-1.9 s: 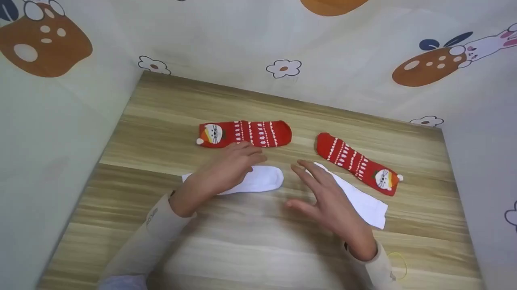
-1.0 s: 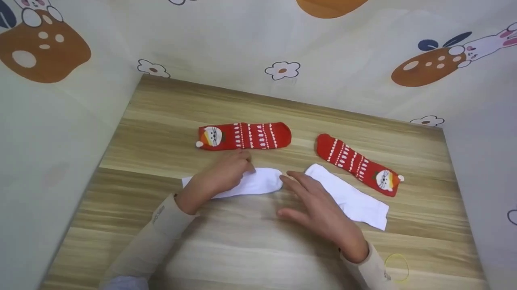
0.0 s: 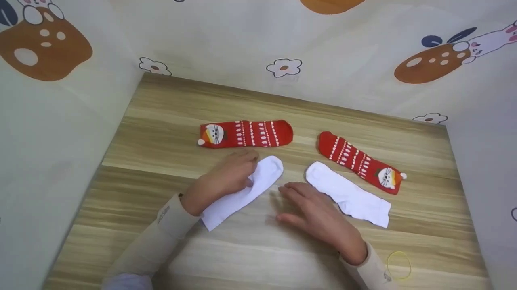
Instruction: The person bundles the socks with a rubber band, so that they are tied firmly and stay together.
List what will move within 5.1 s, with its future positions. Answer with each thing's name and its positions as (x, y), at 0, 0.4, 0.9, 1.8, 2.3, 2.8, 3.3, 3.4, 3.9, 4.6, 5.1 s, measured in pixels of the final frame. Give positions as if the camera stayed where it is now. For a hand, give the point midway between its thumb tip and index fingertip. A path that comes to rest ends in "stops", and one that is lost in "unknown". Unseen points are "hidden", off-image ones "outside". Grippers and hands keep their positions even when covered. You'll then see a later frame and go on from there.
white sock: (241, 196) (241, 199) (246, 201) (258, 201) (259, 203) (261, 203) (263, 206) (264, 207) (269, 208) (273, 210) (274, 213)
left hand: (252, 178) (253, 180) (254, 180) (255, 184) (257, 179) (258, 180) (256, 184) (256, 185) (254, 190) (250, 193) (248, 197)
right hand: (274, 205) (270, 218) (267, 228) (264, 230) (274, 229) (285, 227) (293, 222) (294, 221) (303, 218) (311, 218) (313, 219)

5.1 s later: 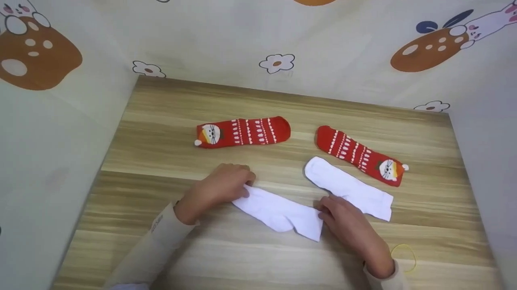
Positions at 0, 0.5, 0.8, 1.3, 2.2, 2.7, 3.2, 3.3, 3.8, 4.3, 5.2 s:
white sock: (274, 210) (273, 213) (274, 216) (279, 219) stops
left hand: (246, 195) (243, 198) (243, 201) (246, 205) (256, 203) (274, 185) (285, 179) (286, 179) (293, 176) (298, 174) (303, 169)
right hand: (313, 215) (313, 215) (316, 214) (319, 214) (325, 211) (335, 201) (345, 196) (348, 195) (361, 195) (376, 196) (387, 199)

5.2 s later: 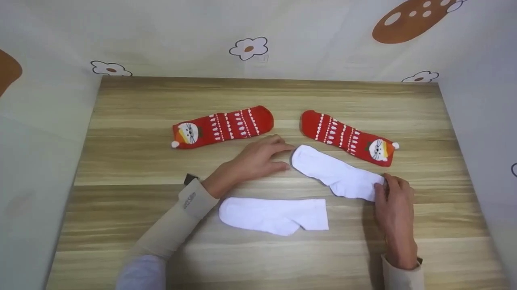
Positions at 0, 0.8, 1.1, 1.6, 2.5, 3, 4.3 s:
white sock: (337, 174) (333, 176) (330, 176) (324, 177) (321, 171) (315, 175) (307, 179)
left hand: (290, 160) (288, 158) (285, 160) (280, 161) (274, 157) (267, 162) (257, 169)
right hand: (379, 181) (370, 183) (367, 183) (362, 184) (363, 179) (359, 179) (352, 184)

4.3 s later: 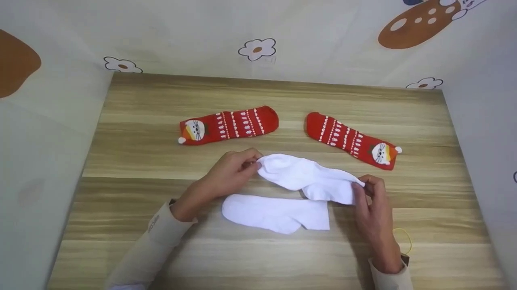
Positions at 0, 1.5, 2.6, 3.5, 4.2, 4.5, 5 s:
white sock: (310, 177) (290, 190) (280, 202) (277, 211) (278, 212) (280, 211) (285, 200)
left hand: (261, 167) (240, 181) (229, 199) (223, 209) (225, 211) (230, 210) (235, 199)
right hand: (354, 185) (340, 192) (326, 196) (317, 207) (317, 205) (319, 202) (323, 190)

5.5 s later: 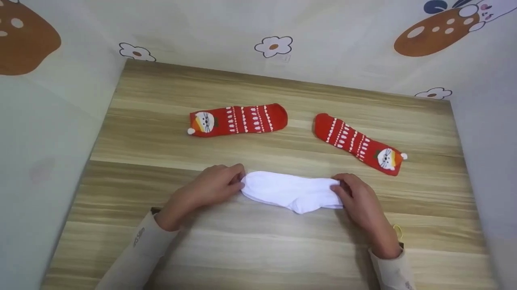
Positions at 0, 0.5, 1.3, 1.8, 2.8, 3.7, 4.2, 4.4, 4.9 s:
white sock: (292, 191) (278, 187) stops
left hand: (242, 187) (239, 176) (213, 142) (205, 136) (195, 129) (196, 138) (201, 144) (203, 145) (210, 149)
right hand: (328, 185) (334, 180) (311, 150) (298, 140) (291, 126) (283, 124) (285, 124) stops

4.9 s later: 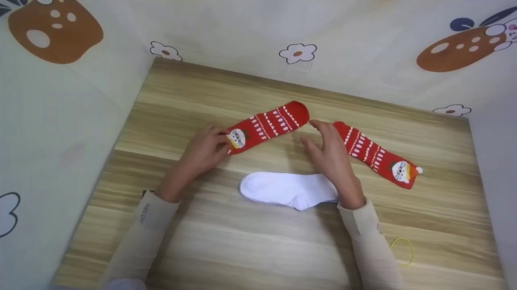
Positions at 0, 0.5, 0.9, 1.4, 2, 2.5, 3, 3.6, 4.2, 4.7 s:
red patterned cat sock: (265, 126) (269, 127) (271, 125) (274, 124) (278, 125) (281, 125) (279, 128) (278, 131) (279, 134) (277, 140)
left hand: (228, 148) (234, 154) (241, 158) (244, 159) (253, 166) (261, 168) (246, 152) (240, 148) stops
right hand: (303, 132) (299, 136) (296, 141) (290, 152) (284, 156) (284, 155) (291, 152) (296, 153) (299, 152) (298, 149)

